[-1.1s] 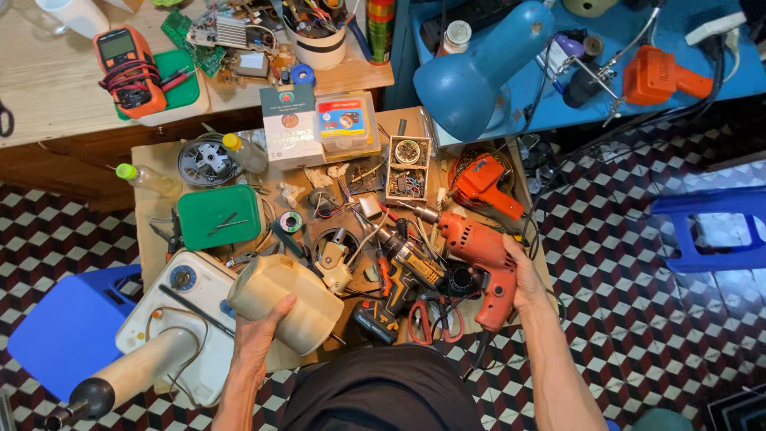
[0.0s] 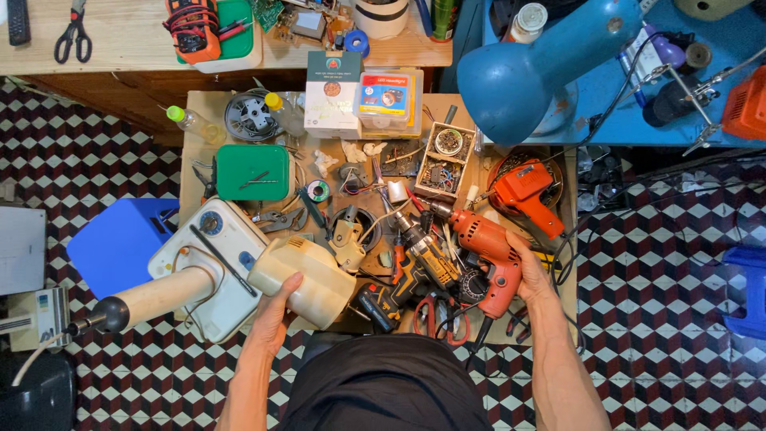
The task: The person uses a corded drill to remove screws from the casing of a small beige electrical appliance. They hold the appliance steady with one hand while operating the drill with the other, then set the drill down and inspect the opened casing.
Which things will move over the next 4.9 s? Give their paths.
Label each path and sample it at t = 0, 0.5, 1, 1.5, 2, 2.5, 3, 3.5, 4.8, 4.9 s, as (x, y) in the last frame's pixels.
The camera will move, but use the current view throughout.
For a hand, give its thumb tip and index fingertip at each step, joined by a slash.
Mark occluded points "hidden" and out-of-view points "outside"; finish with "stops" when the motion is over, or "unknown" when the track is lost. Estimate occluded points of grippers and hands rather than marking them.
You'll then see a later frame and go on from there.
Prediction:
orange corded drill: (491, 248) (475, 248) stops
beige vented plastic casing: (304, 280) (283, 282) (262, 282) (257, 285) (259, 283) (261, 283) (251, 281) (250, 276) (257, 272) (256, 273)
left hand: (295, 279)/(292, 268) (281, 285)/(282, 267) (266, 288)/(274, 273) (267, 290)/(270, 270) (274, 289)/(273, 267) (273, 289)/(274, 269) (269, 287)/(270, 265) (278, 288)/(255, 261) stops
right hand: (509, 233)/(492, 231) (433, 229)/(437, 231) (375, 206)/(378, 200) (371, 193)/(372, 188) (341, 244)/(346, 246) (334, 240)/(337, 245) (335, 242)/(336, 231) (338, 233)/(343, 231) (348, 227)/(353, 230) (349, 232)/(351, 231)

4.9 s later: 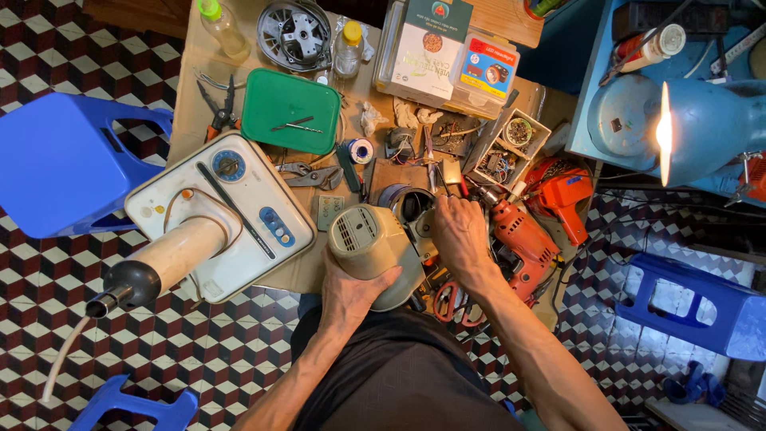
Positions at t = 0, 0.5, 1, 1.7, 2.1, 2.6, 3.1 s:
beige vented plastic casing: (375, 254) (374, 255) (353, 262) (368, 226) stops
beige bracket assembly with cable: (424, 231) (424, 233) (416, 250) (393, 264) (393, 257) (390, 253) (386, 251)
left hand: (398, 272)/(347, 236) (394, 269)/(366, 235) (333, 270)/(345, 254) (331, 240)/(335, 235) (373, 254)/(379, 243) (377, 253)/(379, 245) (377, 246)/(380, 240)
right hand: (442, 213)/(445, 212) (442, 213)/(446, 214) (423, 275)/(422, 231) (373, 267)/(390, 250) (372, 262)/(388, 245) stops

